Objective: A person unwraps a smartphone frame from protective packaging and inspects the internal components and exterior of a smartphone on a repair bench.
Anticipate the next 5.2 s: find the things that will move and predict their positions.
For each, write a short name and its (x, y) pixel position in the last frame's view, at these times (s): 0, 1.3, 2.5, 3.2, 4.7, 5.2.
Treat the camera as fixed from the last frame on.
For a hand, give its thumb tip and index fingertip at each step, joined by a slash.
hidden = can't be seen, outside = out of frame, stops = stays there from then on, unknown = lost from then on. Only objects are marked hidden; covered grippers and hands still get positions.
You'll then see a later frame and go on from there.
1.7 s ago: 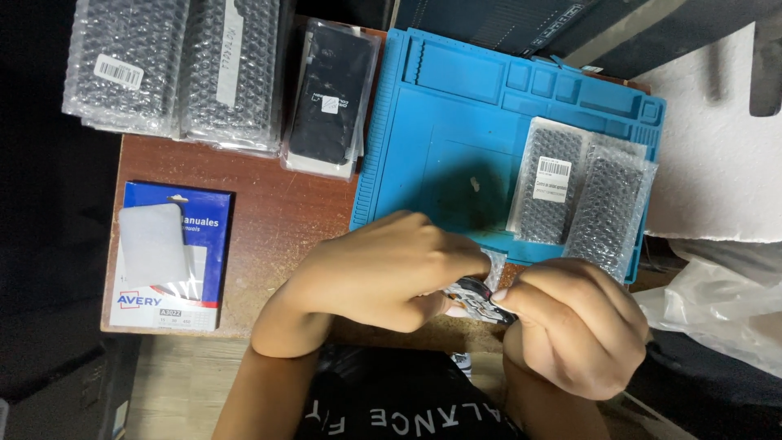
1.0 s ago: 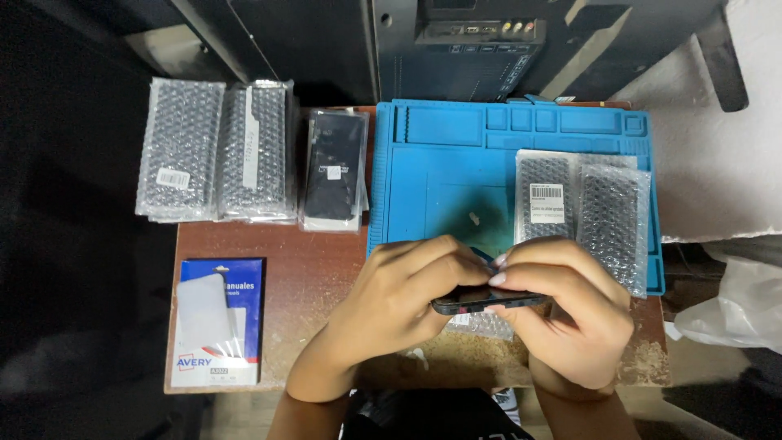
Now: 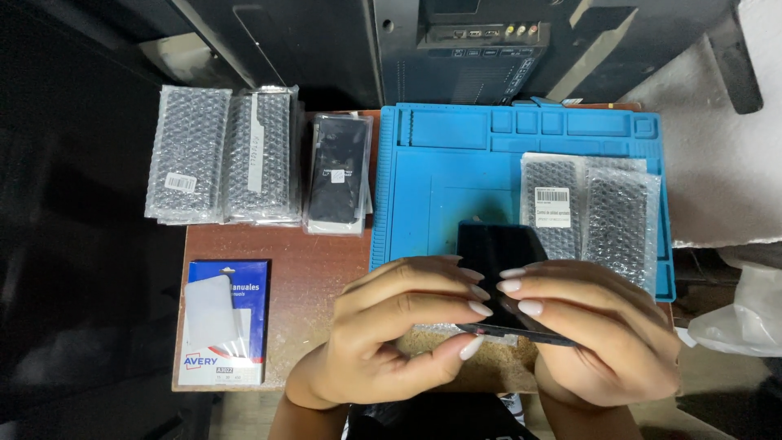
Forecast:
black smartphone: (507, 277) (514, 274) (528, 274) (526, 277) (527, 279) (518, 289)
left hand: (478, 338)/(479, 311) (475, 336)/(484, 310) (486, 339)/(487, 312) (481, 344)/(484, 318) (478, 341)/(485, 318) (487, 355)/(475, 323)
right hand: (528, 311)/(522, 299) (523, 329)/(529, 304) (535, 326)/(533, 308) (532, 337)/(529, 312) (525, 337)/(531, 312) (539, 331)/(530, 314)

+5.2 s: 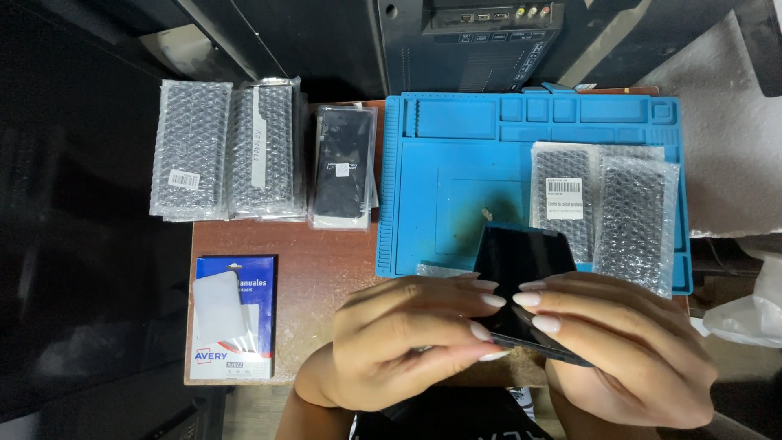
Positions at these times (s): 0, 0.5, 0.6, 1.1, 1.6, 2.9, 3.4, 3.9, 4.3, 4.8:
black smartphone: (525, 288) (525, 289) (527, 289) (533, 289) (538, 292) (545, 288) (543, 286) (541, 287) (544, 280) (545, 282)
left hand: (493, 358)/(481, 326) (486, 344)/(478, 329) (490, 345)/(481, 328) (483, 341)/(485, 333) (496, 341)/(483, 331) (490, 333)/(490, 329) (481, 340)/(493, 334) (504, 338)/(489, 324) (485, 334)/(480, 314) (483, 334)/(480, 316)

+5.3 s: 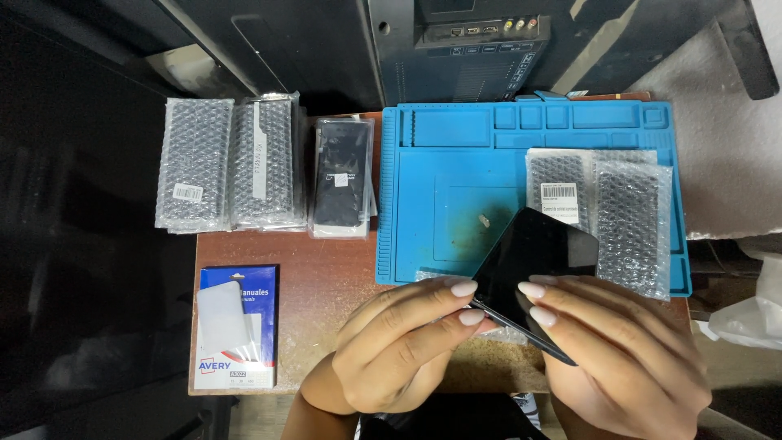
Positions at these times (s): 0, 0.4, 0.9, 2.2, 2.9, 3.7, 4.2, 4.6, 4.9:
black smartphone: (535, 279) (540, 276) (538, 279) (534, 281) (534, 279) (538, 278) (536, 277) (509, 277) (491, 296)
left hand: (476, 328)/(473, 311) (459, 326)/(476, 311) (477, 327)/(481, 312) (450, 331)/(460, 326) (482, 334)/(478, 303) (478, 322)/(483, 300) (474, 323)/(479, 305) (451, 314)/(457, 309) (441, 317)/(449, 308)
right hand: (535, 323)/(535, 311) (538, 315)/(536, 309) (543, 316)/(540, 310) (545, 339)/(542, 317) (540, 340)/(537, 314) (547, 335)/(539, 312) (544, 327)/(531, 307) (510, 303)/(502, 296) (493, 298)/(485, 290)

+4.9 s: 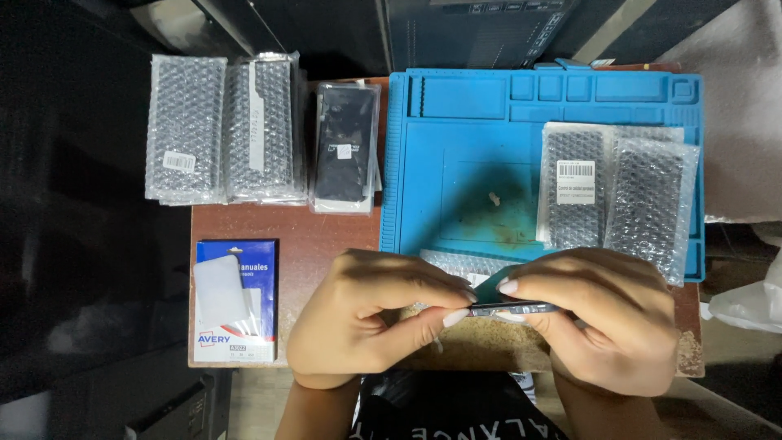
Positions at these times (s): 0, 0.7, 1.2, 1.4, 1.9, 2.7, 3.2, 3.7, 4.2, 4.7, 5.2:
left hand: (458, 315)/(467, 306) (453, 308)/(470, 303) (451, 307)/(468, 299) (451, 310)/(470, 299) (452, 312)/(471, 302) (453, 321)/(472, 308) (458, 323)/(474, 313) (451, 331)/(477, 318) (457, 332)/(479, 325) (458, 329)/(479, 320) (464, 334)/(480, 316)
right hand: (515, 295)/(506, 285) (509, 292)/(504, 288) (510, 288)/(502, 286) (511, 290)/(505, 285) (512, 287)/(504, 285) (513, 290)/(503, 289) (517, 295)/(507, 291) (523, 299)/(507, 299) (522, 309)/(507, 299) (525, 299)/(510, 296) (521, 298)/(513, 297)

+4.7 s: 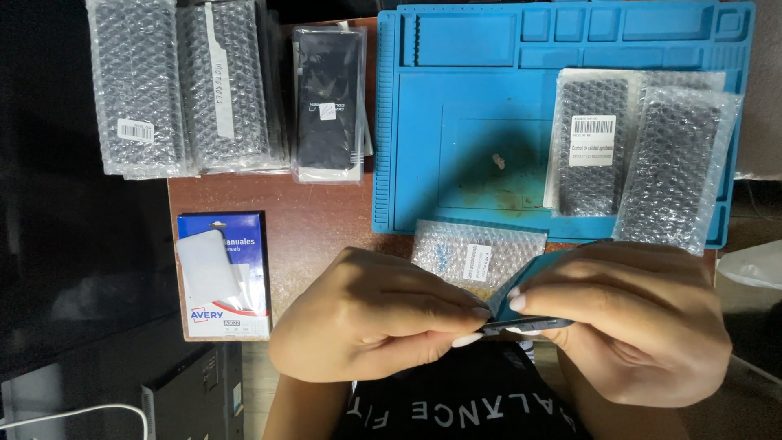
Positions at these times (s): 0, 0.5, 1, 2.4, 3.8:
left hand: (454, 340)/(480, 326) (461, 345)/(481, 322) (463, 336)/(483, 317) (464, 339)/(484, 320) (375, 335)/(382, 339)
right hand: (535, 301)/(517, 296) (531, 301)/(521, 297) (534, 299)/(521, 294) (543, 307)/(524, 299) (562, 345)/(564, 322)

